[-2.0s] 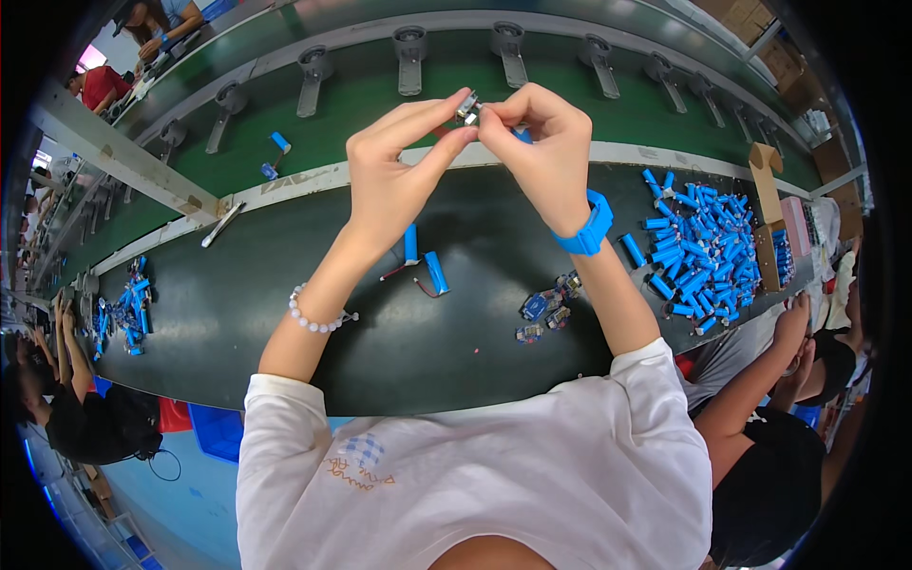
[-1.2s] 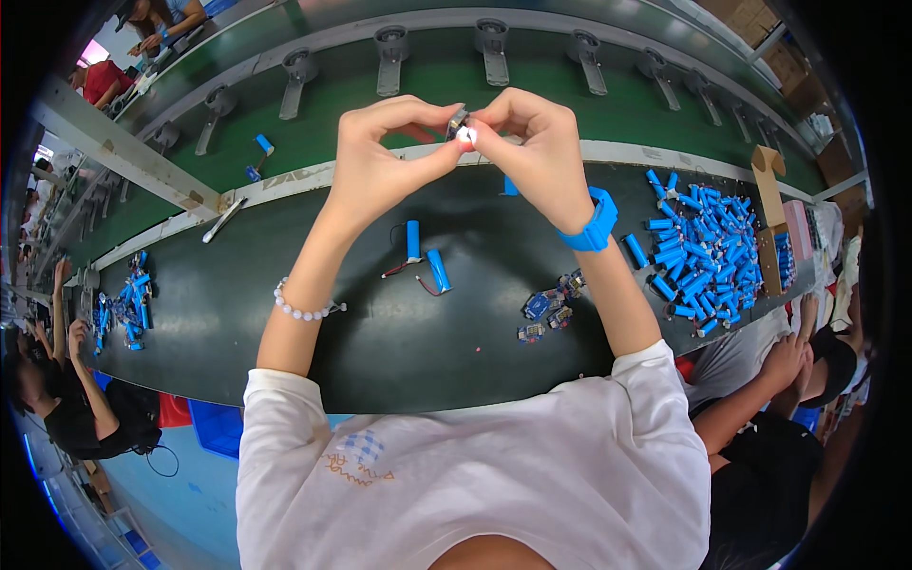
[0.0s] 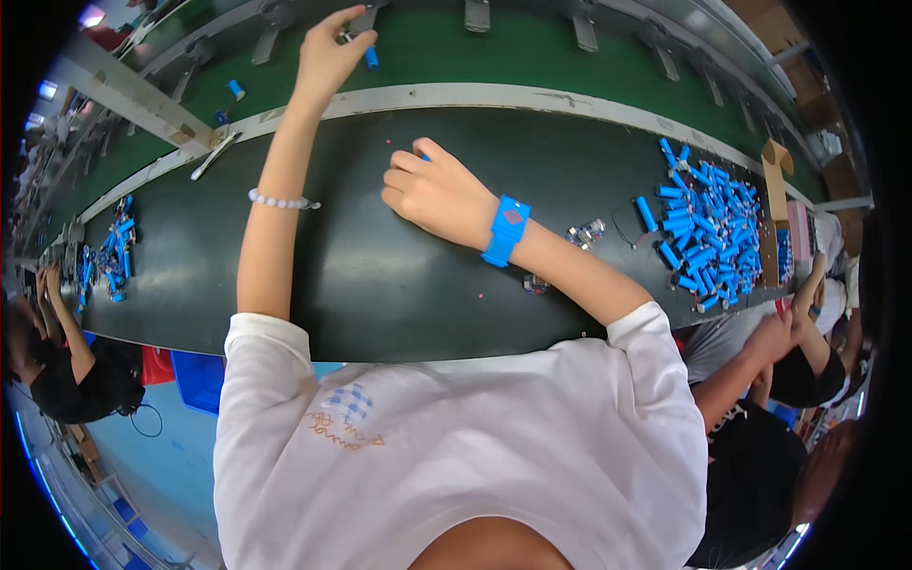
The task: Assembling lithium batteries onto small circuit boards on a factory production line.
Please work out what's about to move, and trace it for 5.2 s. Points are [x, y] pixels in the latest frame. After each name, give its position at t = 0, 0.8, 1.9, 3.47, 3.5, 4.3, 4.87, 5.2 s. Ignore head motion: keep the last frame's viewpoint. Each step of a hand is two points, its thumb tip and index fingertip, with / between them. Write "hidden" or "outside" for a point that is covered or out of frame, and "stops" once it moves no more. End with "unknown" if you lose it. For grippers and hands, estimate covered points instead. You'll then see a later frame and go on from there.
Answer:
blue battery with wire lead: [372, 57] [242, 84] stops
small circuit board: [345, 36] [223, 73] stops
blue battery with wire lead: [425, 155] [551, 91] [589, 78] hidden hidden [372, 62] [355, 57] [355, 57]
small circuit board: hidden [549, 240] [515, 34] [498, 74] [496, 75] [366, 48] [370, 77] [370, 77]
blue battery with wire lead: [426, 170] [426, 170] [426, 170] [426, 170] [426, 170] [511, 124] [571, 97] [557, 76]
small circuit board: [536, 284] [536, 284] [536, 284] [536, 284] [536, 284] hidden hidden [542, 230]
left hand: [368, 33]/[360, 8] [536, 248]/[538, 231] [507, 57]/[499, 18] [487, 98]/[474, 77] [486, 99]/[474, 77] [356, 45]/[342, 9] [535, 290]/[533, 271] [534, 245]/[537, 223]
right hand: [411, 200]/[412, 201] [519, 35]/[518, 38] [531, 63]/[543, 74] [511, 83]/[516, 88] [510, 84]/[516, 89] [427, 210]/[435, 209] [572, 63]/[560, 64] [582, 66]/[565, 69]

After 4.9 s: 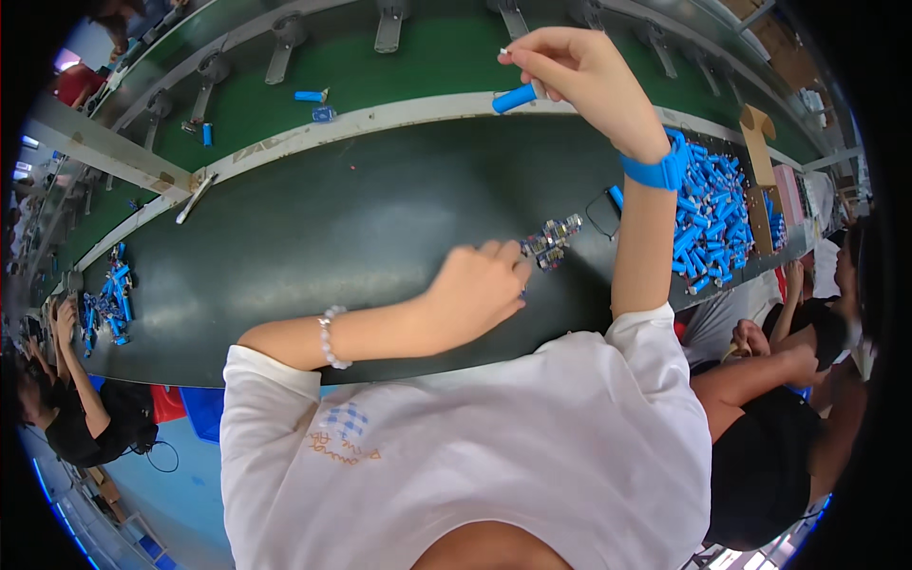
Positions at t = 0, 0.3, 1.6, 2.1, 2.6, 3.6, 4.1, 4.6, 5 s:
small circuit board: [323, 114] [323, 114] [323, 114] [323, 114] [323, 114] [323, 114] [228, 114] [205, 133] [192, 145]
blue battery with wire lead: [514, 98] [489, 83] [504, 121] [502, 129] [414, 94] [278, 64] stops
small circuit board: hidden [503, 236] [430, 71] [431, 81] [432, 82] [301, 61] stops
left hand: [513, 294]/[508, 275] [503, 250]/[504, 228] [422, 100]/[423, 51] [418, 101]/[430, 68] [423, 102]/[432, 69] [238, 111]/[234, 107] [237, 125]/[213, 100] [244, 105]/[239, 83] [236, 117]/[231, 99]
right hand: [513, 63]/[504, 66] [518, 66]/[504, 71] [457, 84]/[470, 88] [457, 92]/[456, 82] [460, 85]/[456, 79] [454, 71]/[435, 46] [473, 60]/[431, 15] [674, 70]/[624, 71] [759, 168]/[755, 139]

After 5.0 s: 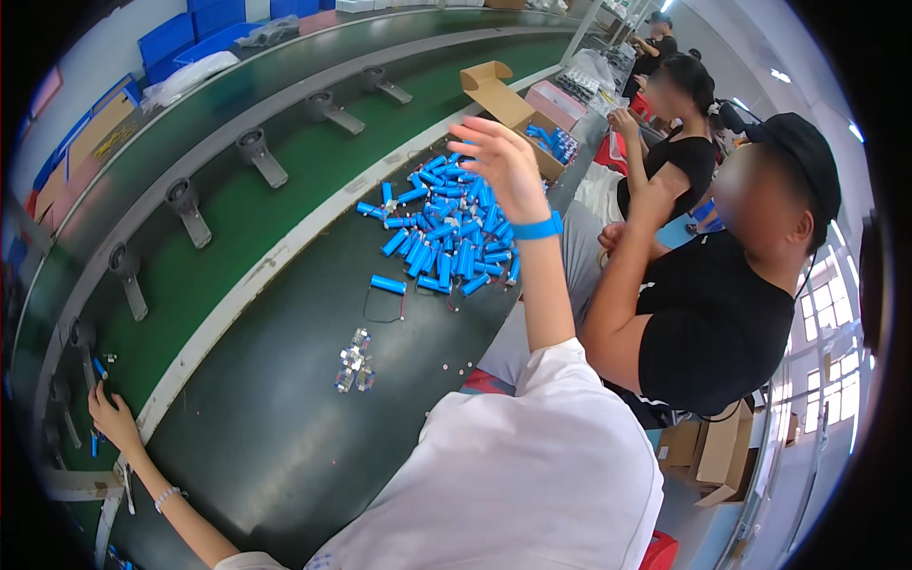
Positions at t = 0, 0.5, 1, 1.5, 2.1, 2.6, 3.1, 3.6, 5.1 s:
pink cardboard box: [556, 104] [549, 102] [561, 108] [553, 73] [318, 207] [269, 426] [241, 368] [496, 27] [544, 126]
bunch of small circuit boards: [355, 362] [355, 362] [355, 362] [355, 362] hidden hidden [275, 444] [283, 422] [302, 406]
left hand: [109, 396]/[96, 381] [307, 423]/[289, 389] [372, 408]/[344, 365] [387, 406]/[351, 337] [319, 401]/[316, 390] [293, 444]/[233, 388] [303, 457]/[247, 403] [284, 439]/[264, 399] [326, 431]/[300, 363]
right hand: [486, 139]/[467, 118] [552, 96]/[557, 102] [569, 127]/[571, 124] [558, 77]/[568, 76] [391, 174]/[401, 163] [293, 333]/[310, 329] [300, 327]/[301, 344] [547, 55]/[533, 56] [442, 237]/[451, 202]

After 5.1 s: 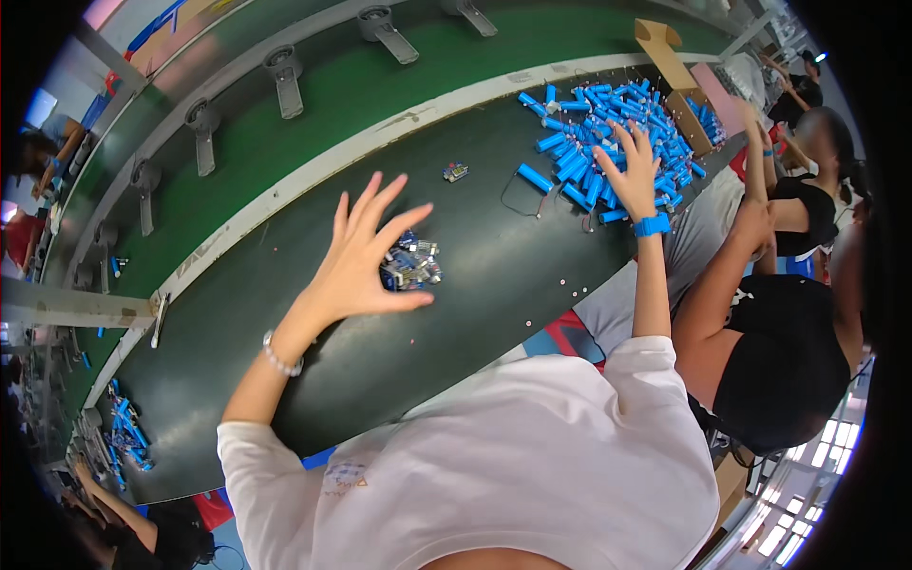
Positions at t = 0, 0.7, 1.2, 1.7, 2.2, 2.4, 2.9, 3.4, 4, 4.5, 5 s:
bunch of small circuit boards: [410, 262] [404, 276] [382, 296] stops
bunch of blue batteries: [606, 142] [486, 182] [434, 186] [435, 198] stops
blue battery with wire lead: hidden hidden [442, 82] [442, 82] [413, 95] [413, 78] [238, 130] [141, 293] [189, 194] [246, 118] [260, 128]
small circuit board: hidden hidden hidden [361, 240] [303, 212] [266, 184] [118, 167] [86, 257] [76, 213] [125, 171] [160, 172]
left hand: [425, 298]/[429, 214] [406, 262]/[417, 252] [392, 266]/[405, 248] [370, 257]/[362, 246] [320, 214]/[323, 187] [297, 185]/[296, 159] [265, 138]/[238, 96] [238, 133]/[242, 105] [240, 152]/[223, 101] [259, 152]/[218, 104] [273, 164]/[253, 119]
right hand: [593, 154]/[611, 125] [477, 174]/[479, 130] [444, 155]/[446, 108] [492, 73]/[488, 69] [426, 77]/[420, 76] [417, 52]/[409, 56] [323, 48]/[313, 73] [302, 92]/[327, 96] [269, 139]/[281, 133] [280, 133]/[294, 129] [290, 134]/[305, 128]

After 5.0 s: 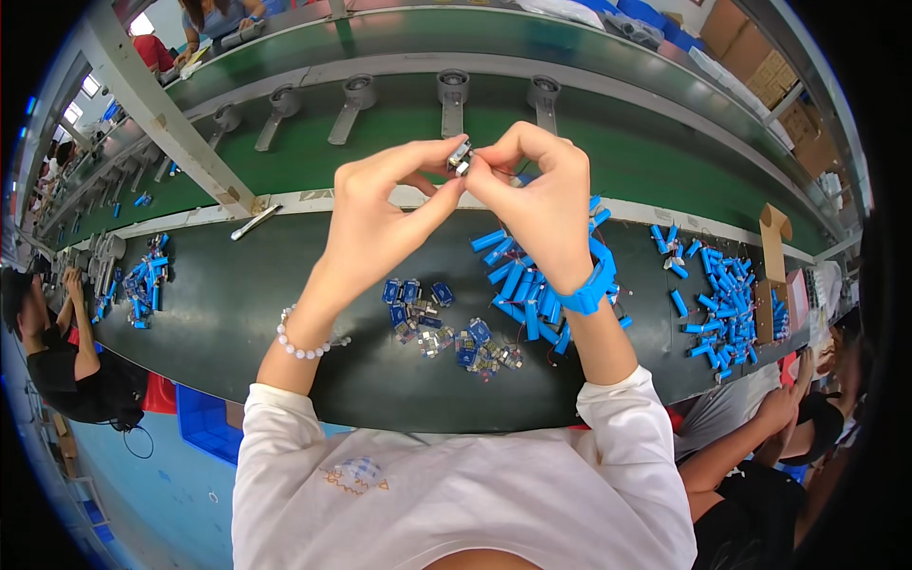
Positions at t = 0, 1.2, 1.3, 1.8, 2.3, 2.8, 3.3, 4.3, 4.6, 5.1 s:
blue battery with wire lead: [526, 180] [411, 162] [360, 144] [315, 138] [250, 176] stops
small circuit board: [460, 158] [375, 126] [338, 121] [300, 135] [251, 192] [251, 192] [251, 192] [251, 192] [251, 192] hidden
blue battery with wire lead: hidden hidden hidden [494, 234] [506, 209] [512, 191] [475, 198] [482, 207] [463, 221] [443, 241]
small circuit board: hidden hidden hidden hidden hidden hidden [341, 214] [397, 237] [371, 259] [354, 267]
left hand: [454, 179]/[460, 133] [380, 128]/[382, 109] [346, 122]/[346, 112] [313, 144]/[304, 128] [397, 270]/[389, 244] [390, 259]/[405, 251] [418, 185]/[412, 141] [430, 209]/[429, 181] [422, 218]/[420, 194] [422, 225]/[420, 201]
right hand: [479, 165]/[492, 168] [502, 173]/[501, 148] [516, 190]/[514, 176] [509, 204]/[504, 202] [513, 172]/[512, 181] [485, 154]/[467, 144] [443, 191]/[444, 193] [447, 191]/[456, 194] [444, 199]/[453, 196] [447, 207]/[451, 204]

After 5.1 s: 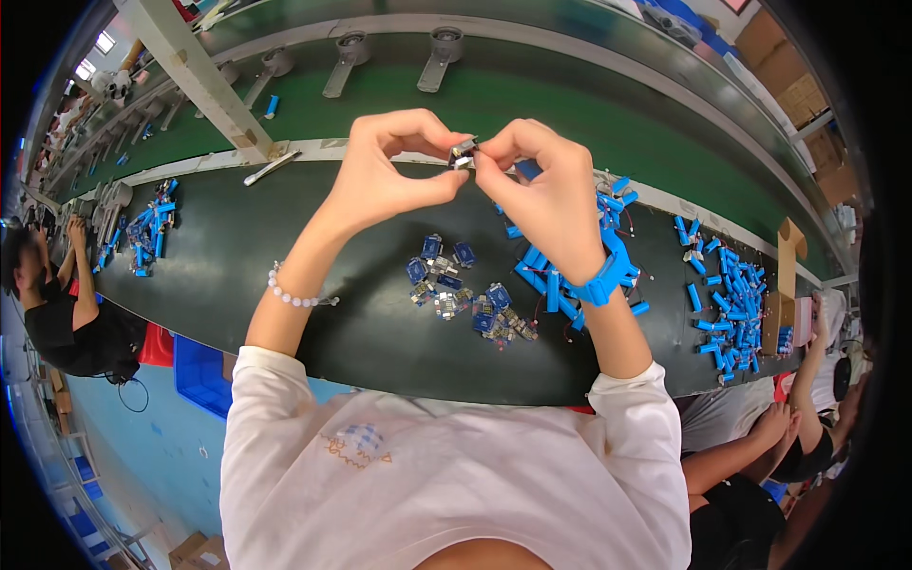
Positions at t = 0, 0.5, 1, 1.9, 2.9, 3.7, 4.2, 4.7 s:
blue battery with wire lead: [527, 168] [376, 101] [348, 85] stops
small circuit board: [463, 154] [361, 83] [348, 65] stops
blue battery with wire lead: hidden [513, 201] [513, 201] [569, 163] [544, 191] [521, 207] [498, 205] [479, 193]
small circuit board: hidden hidden hidden [470, 215] [452, 110] [478, 129] [477, 137] [473, 138]
left hand: [455, 178]/[456, 152] [361, 85]/[353, 80] [387, 123]/[383, 104] [464, 230]/[465, 210] [439, 100]/[469, 105] [467, 143]/[477, 111] [462, 147]/[479, 123] [459, 148]/[474, 127]
right hand: [485, 161]/[488, 159] [573, 142]/[569, 136] [522, 171]/[525, 173] [541, 99]/[530, 103] [497, 130]/[502, 145] [496, 131]/[507, 140] [494, 143]/[498, 146] [487, 144]/[489, 145]

